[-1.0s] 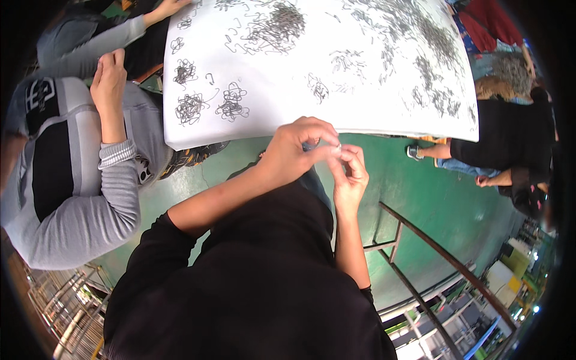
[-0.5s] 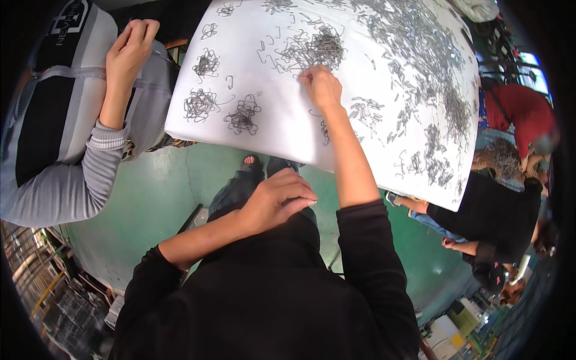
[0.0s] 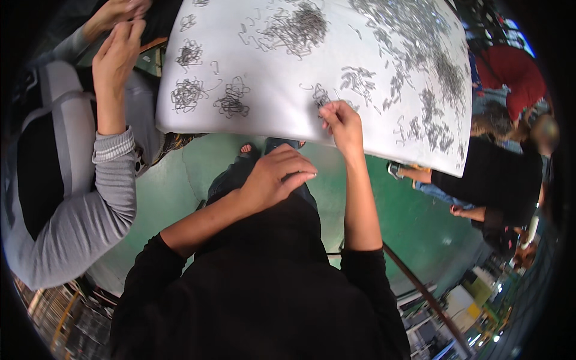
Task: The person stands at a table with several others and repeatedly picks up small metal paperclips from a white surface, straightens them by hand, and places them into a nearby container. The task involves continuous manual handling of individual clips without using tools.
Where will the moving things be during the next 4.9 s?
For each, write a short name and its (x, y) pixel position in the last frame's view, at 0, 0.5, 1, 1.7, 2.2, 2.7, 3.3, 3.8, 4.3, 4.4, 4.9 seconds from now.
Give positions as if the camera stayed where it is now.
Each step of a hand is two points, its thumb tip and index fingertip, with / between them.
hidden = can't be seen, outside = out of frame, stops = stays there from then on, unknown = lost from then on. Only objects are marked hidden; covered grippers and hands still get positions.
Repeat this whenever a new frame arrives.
chain of linked metal clips: (316, 175) (325, 176) (335, 172) (332, 168) (325, 166) (308, 172) (306, 169) (312, 170) (331, 177) (342, 183) (359, 191)
small wire hook: (320, 110) (333, 175) hidden hidden hidden hidden hidden hidden hidden hidden hidden
small metal clip: hidden hidden hidden (343, 128) (328, 163) hidden hidden hidden hidden hidden hidden
small wire hook: hidden hidden hidden hidden hidden (267, 51) (284, 58) (338, 148) (352, 177) hidden hidden
left hand: (309, 177)/(311, 173) (317, 176)/(324, 171) (329, 112)/(333, 104) (338, 132)/(337, 127) (316, 168)/(320, 162) (302, 175)/(304, 169) (300, 172)/(302, 165) (304, 172)/(311, 166) (324, 178)/(332, 166) (325, 165)/(333, 153) (352, 106)/(350, 101)
right hand: (322, 109)/(323, 109) (331, 178)/(333, 178) (337, 182)/(344, 179) (333, 170)/(338, 166) (317, 168)/(324, 162) (269, 52)/(272, 52) (282, 54)/(284, 56) (341, 150)/(341, 146) (347, 180)/(351, 179) (349, 187)/(354, 186) (365, 202)/(369, 199)

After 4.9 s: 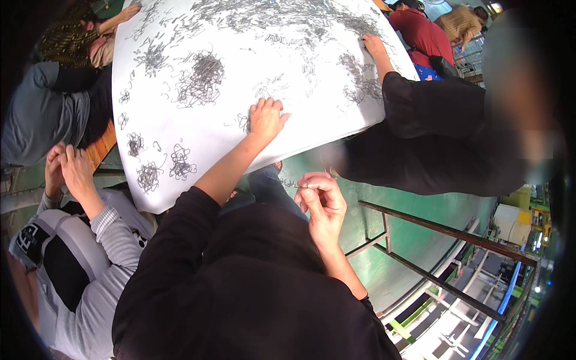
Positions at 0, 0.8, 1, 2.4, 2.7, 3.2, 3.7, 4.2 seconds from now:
chain of linked metal clips: (291, 184) (291, 175) (283, 178) (243, 209) (255, 222) (356, 279) (417, 317) (427, 343)
small metal clip: hidden (310, 145) (303, 155) hidden hidden hidden hidden hidden
small wire hook: hidden hidden hidden hidden (223, 90) (386, 206) (425, 322) (431, 348)
left hand: (282, 113)/(278, 110) (301, 150)/(305, 147) (293, 159)/(298, 155) (237, 217)/(236, 209) (247, 226)/(248, 220) (347, 280)/(356, 277) (411, 316)/(417, 313) (427, 339)/(429, 338)
right hand: (303, 190)/(305, 185) (306, 171)/(313, 166) (295, 173)/(306, 168) (222, 97)/(225, 94) (225, 97)/(226, 93) (387, 210)/(387, 206) (421, 325)/(421, 324) (428, 347)/(427, 347)

